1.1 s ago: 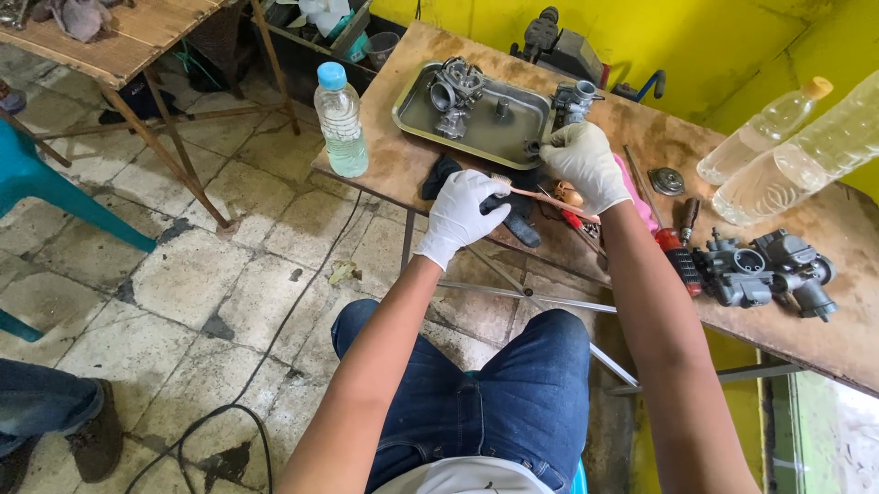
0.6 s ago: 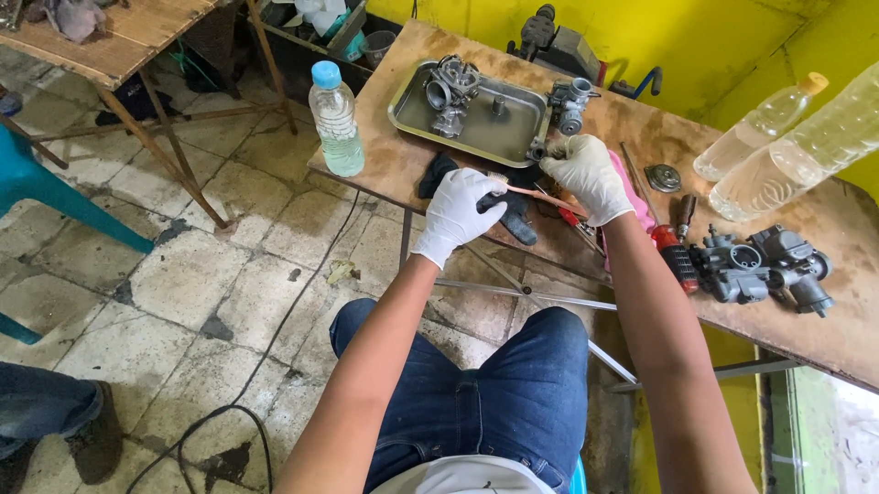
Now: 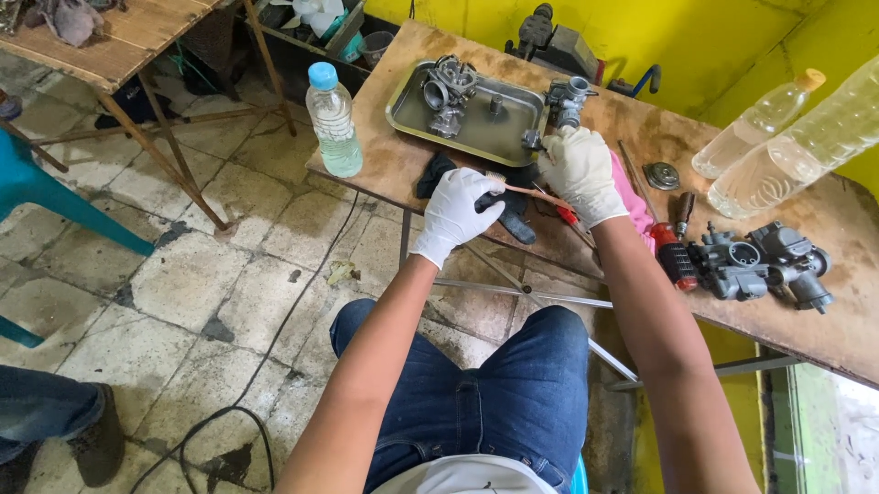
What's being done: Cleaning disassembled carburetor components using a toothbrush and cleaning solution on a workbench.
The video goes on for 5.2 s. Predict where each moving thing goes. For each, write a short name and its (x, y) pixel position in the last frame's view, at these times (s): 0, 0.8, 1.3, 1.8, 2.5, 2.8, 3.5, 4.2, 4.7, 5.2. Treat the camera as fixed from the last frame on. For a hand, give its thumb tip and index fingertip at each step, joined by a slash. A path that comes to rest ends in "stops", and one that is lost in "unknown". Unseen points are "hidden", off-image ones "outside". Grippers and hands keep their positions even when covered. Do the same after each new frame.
pink toothbrush: (538, 195) (536, 193) (534, 195) (546, 196) (544, 194) (545, 195) (536, 191) (561, 159) (616, 155) (609, 162)
small dark metal carburetor cap: (530, 139) (527, 142) (531, 140) (619, 130) (636, 147) stops
right hand: (543, 155)/(550, 150) (539, 158)/(550, 157) (539, 160)/(543, 147) (628, 142)/(627, 143) (646, 146)/(654, 149) (649, 143)/(656, 147) (547, 206)/(542, 189) (571, 182)/(565, 162) (615, 180)/(614, 160) (612, 184)/(612, 168)

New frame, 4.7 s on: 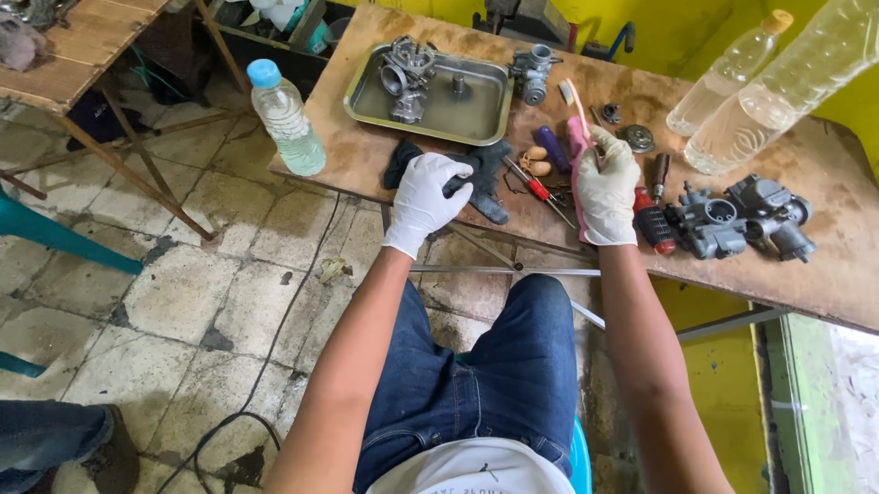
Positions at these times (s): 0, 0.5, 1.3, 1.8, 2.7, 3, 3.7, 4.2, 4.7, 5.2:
pink toothbrush: (582, 123) (577, 132) (576, 135) (581, 133) (576, 135) (587, 128) (589, 117) (583, 126) (581, 125) (558, 106)
right hand: (583, 150)/(581, 129) (581, 154)/(580, 137) (582, 157)/(579, 141) (582, 155)/(581, 138) (581, 155)/(580, 141) (579, 143)/(576, 135) (584, 141)/(577, 122) (589, 153)/(583, 138) (578, 150)/(578, 137) (550, 136)/(548, 123)

